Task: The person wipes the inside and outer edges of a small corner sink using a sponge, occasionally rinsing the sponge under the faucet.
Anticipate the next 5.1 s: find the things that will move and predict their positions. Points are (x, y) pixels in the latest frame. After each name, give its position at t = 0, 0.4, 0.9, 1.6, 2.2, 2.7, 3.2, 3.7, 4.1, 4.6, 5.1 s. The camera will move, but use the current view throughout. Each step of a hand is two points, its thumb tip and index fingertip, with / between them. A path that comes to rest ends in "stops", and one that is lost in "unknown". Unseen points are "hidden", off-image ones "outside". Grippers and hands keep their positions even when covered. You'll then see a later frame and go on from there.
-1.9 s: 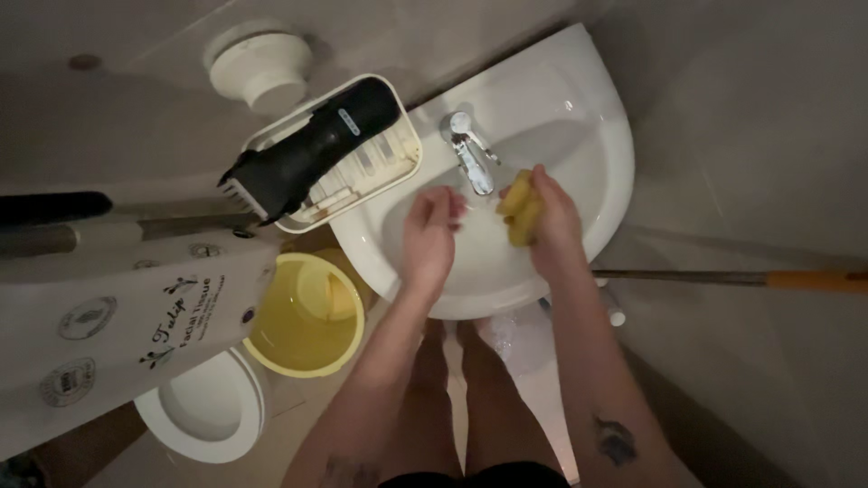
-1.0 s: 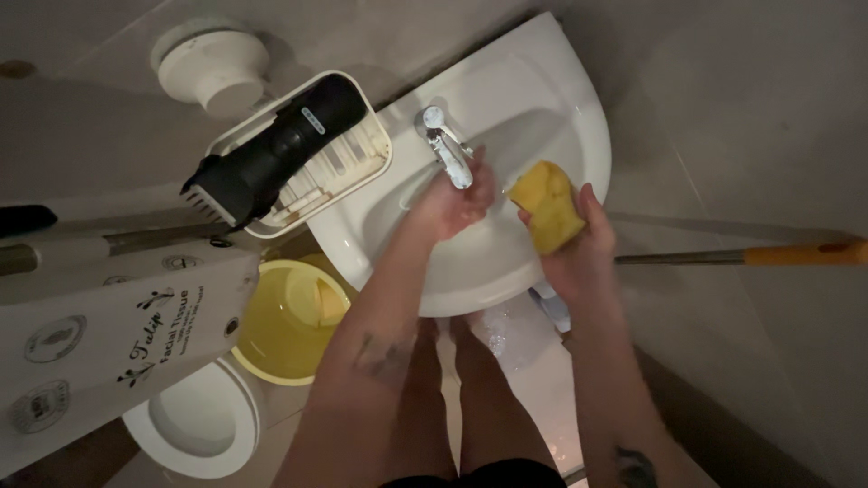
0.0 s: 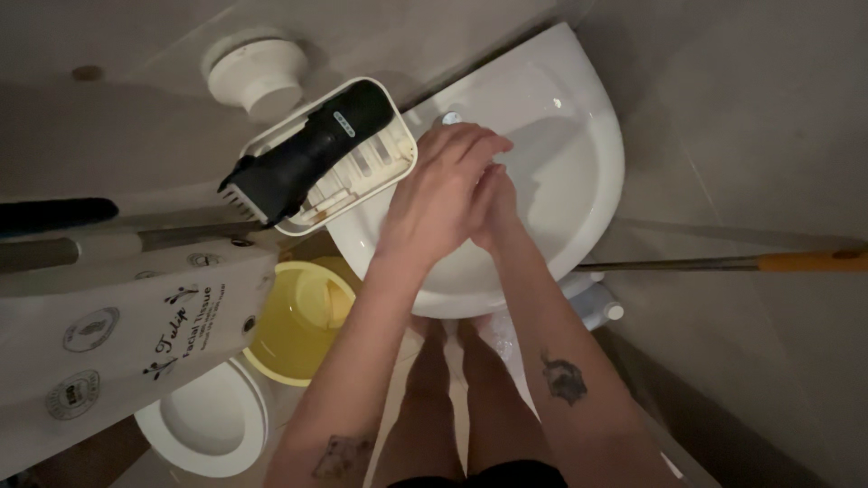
yellow and green sponge: (484, 210) (490, 211) (501, 206) (528, 216) (551, 225) (456, 291) (505, 257) (417, 299) hidden hidden hidden
chrome faucet lever: (457, 127) (457, 127) (456, 132) (446, 146) stops
left hand: (493, 175)/(501, 147) (485, 174)/(494, 150) (482, 188)/(485, 163) (385, 220)/(388, 195) (383, 223)/(388, 199) (381, 219)/(386, 193) (381, 215)/(387, 189) (317, 229)/(319, 200) (316, 316)/(322, 291) (314, 339)/(322, 314) (318, 361)/(322, 335)
right hand: (480, 166)/(460, 154) (505, 177)/(484, 170) (513, 173)/(490, 170) (388, 282)/(391, 248) (560, 243)/(554, 222) (455, 320)/(461, 281) (483, 294)/(505, 265) (426, 332)/(427, 286) (376, 174)/(370, 132) (346, 293)/(328, 286) (499, 357)/(506, 353)

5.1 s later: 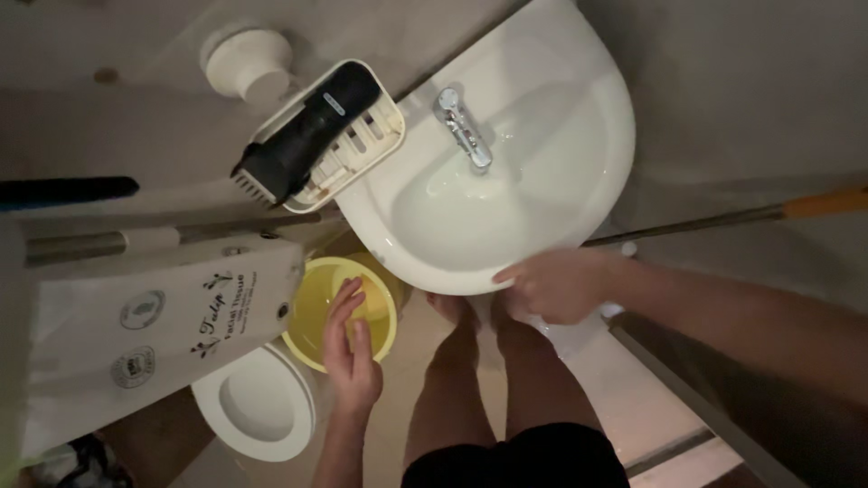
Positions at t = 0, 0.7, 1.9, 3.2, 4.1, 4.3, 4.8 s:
yellow and green sponge: hidden (464, 266) (523, 13) (489, 25) (445, 72) (433, 81) (424, 96)
left hand: (360, 320)/(361, 296) (411, 272)/(417, 251) (428, 217)/(396, 181) (426, 207)/(397, 173) (427, 214)/(397, 178) (427, 222)/(399, 189) (402, 227)/(385, 216)
right hand: (534, 312)/(541, 309) (485, 296)/(473, 276) (532, 36)/(524, 19) (503, 31)/(489, 28) (378, 117)/(397, 92) (378, 120)/(377, 101) (368, 183)/(365, 171)

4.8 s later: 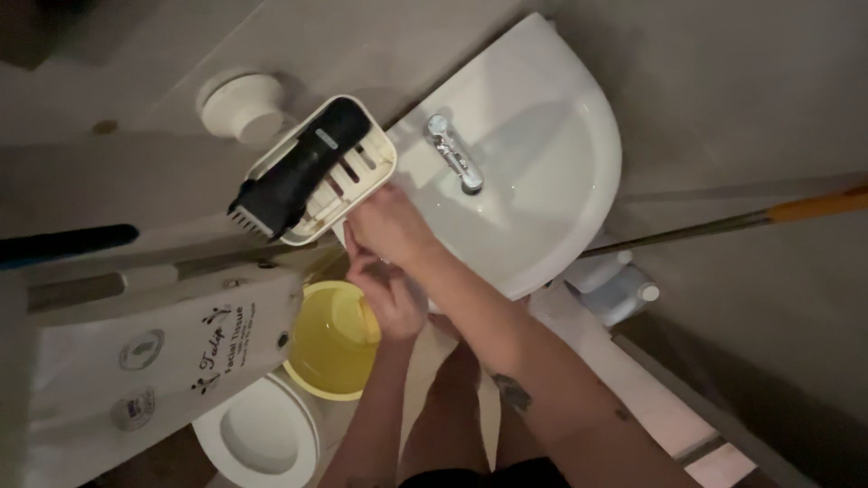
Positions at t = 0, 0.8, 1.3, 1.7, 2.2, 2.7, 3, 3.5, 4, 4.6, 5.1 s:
yellow and green sponge: (412, 129) (396, 156) (392, 217) (473, 122) (489, 181) (470, 169) (534, 207) (479, 198) (489, 197) (501, 196) (537, 189)
left hand: (394, 260)/(377, 251) (382, 241)/(358, 213) (385, 236)/(362, 205) (390, 234)/(364, 200) (389, 230)/(362, 199) (391, 231)/(363, 199) (434, 214)/(408, 177) (478, 159)/(483, 135) (479, 155)/(484, 133) (467, 171)/(480, 137) (474, 174)/(488, 151)
right hand: (359, 216)/(356, 204) (398, 203)/(380, 183) (402, 233)/(392, 212) (488, 121)/(482, 106) (505, 175)/(494, 165) (490, 186)/(483, 181) (560, 181)/(530, 175) (486, 155)/(460, 150) (478, 148)/(449, 142) (521, 158)/(493, 166) (563, 156)/(540, 158)

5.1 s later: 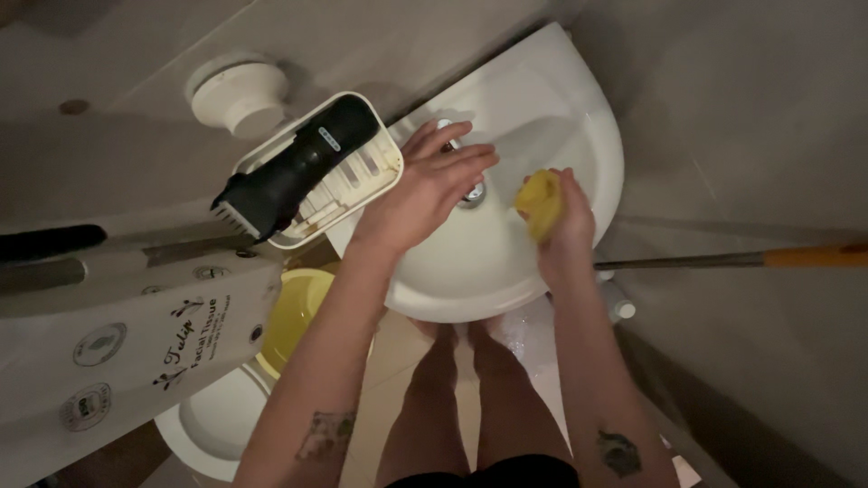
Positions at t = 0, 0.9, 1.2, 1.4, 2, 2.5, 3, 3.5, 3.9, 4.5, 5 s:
yellow and green sponge: (540, 203) (481, 205) (500, 208) (509, 210) (579, 240) (537, 215) (542, 193) (546, 172) (474, 206) (465, 199) (471, 166)
left hand: (479, 184)/(496, 162) (472, 179)/(491, 144) (430, 199)/(441, 195) (470, 183)/(491, 183) (543, 149)/(513, 170) (473, 209)/(488, 198) (429, 242)/(431, 229) (417, 237)/(421, 222) stops
right hand: (570, 173)/(546, 172) (483, 158)/(455, 152) (477, 169)/(476, 188) (512, 174)/(503, 192) (600, 199)/(571, 213) (574, 183)/(529, 181) (477, 160)/(470, 183) (529, 168)/(548, 154) (499, 168)/(467, 173) (488, 165)/(465, 166) (488, 181)/(488, 128)

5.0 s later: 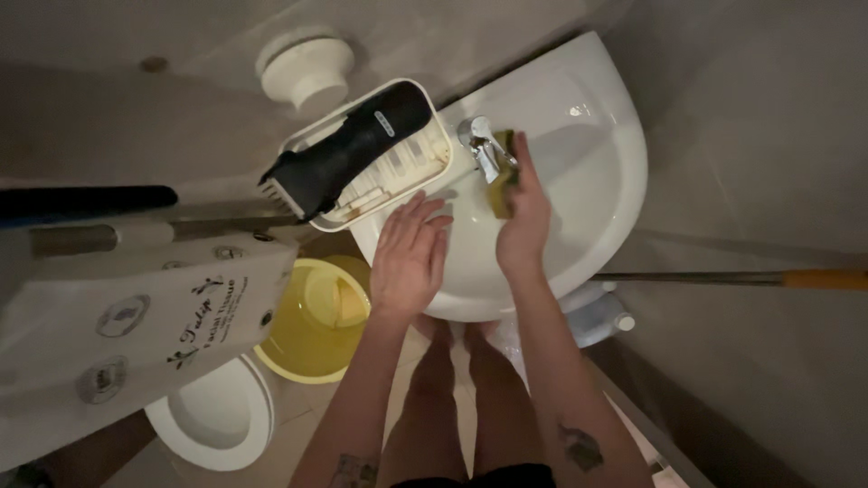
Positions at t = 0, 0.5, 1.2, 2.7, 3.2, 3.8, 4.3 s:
yellow and green sponge: (503, 174) (498, 158) (477, 177) (541, 130) (523, 130) (506, 131) (465, 130)
left hand: (444, 234)/(447, 222) (440, 234)/(445, 222) (439, 234)/(442, 222) (426, 219)/(430, 198) (426, 221)/(424, 193) (428, 219)/(431, 193) (433, 216)/(433, 192)
right hand: (519, 190)/(525, 138) (481, 152)/(486, 162) (492, 152)/(487, 146) (532, 124)/(541, 94) (466, 130)/(475, 120) (520, 145)/(526, 147) (474, 116)/(447, 133)

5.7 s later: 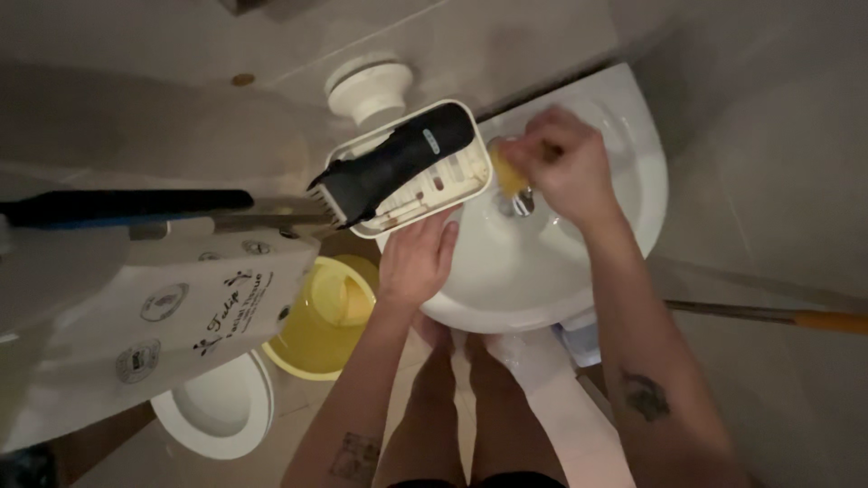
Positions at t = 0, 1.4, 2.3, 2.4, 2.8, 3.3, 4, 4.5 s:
yellow and green sponge: (514, 165) (501, 140) (507, 272) (496, 264) (529, 148) (502, 210) (546, 240) (525, 229)
left hand: (450, 226)/(453, 202) (457, 227)/(459, 204) (446, 228)/(448, 204) (446, 225)/(449, 201) (463, 235)/(453, 188) (462, 239)/(452, 185) (544, 206)/(548, 189) (537, 203)/(539, 197)
right hand: (503, 162)/(510, 152) (497, 138)/(493, 126) (506, 298)/(497, 272) (525, 286)/(516, 264) (528, 156)/(528, 141) (532, 205)/(519, 203) (585, 217)/(550, 205) (546, 203)/(535, 193)

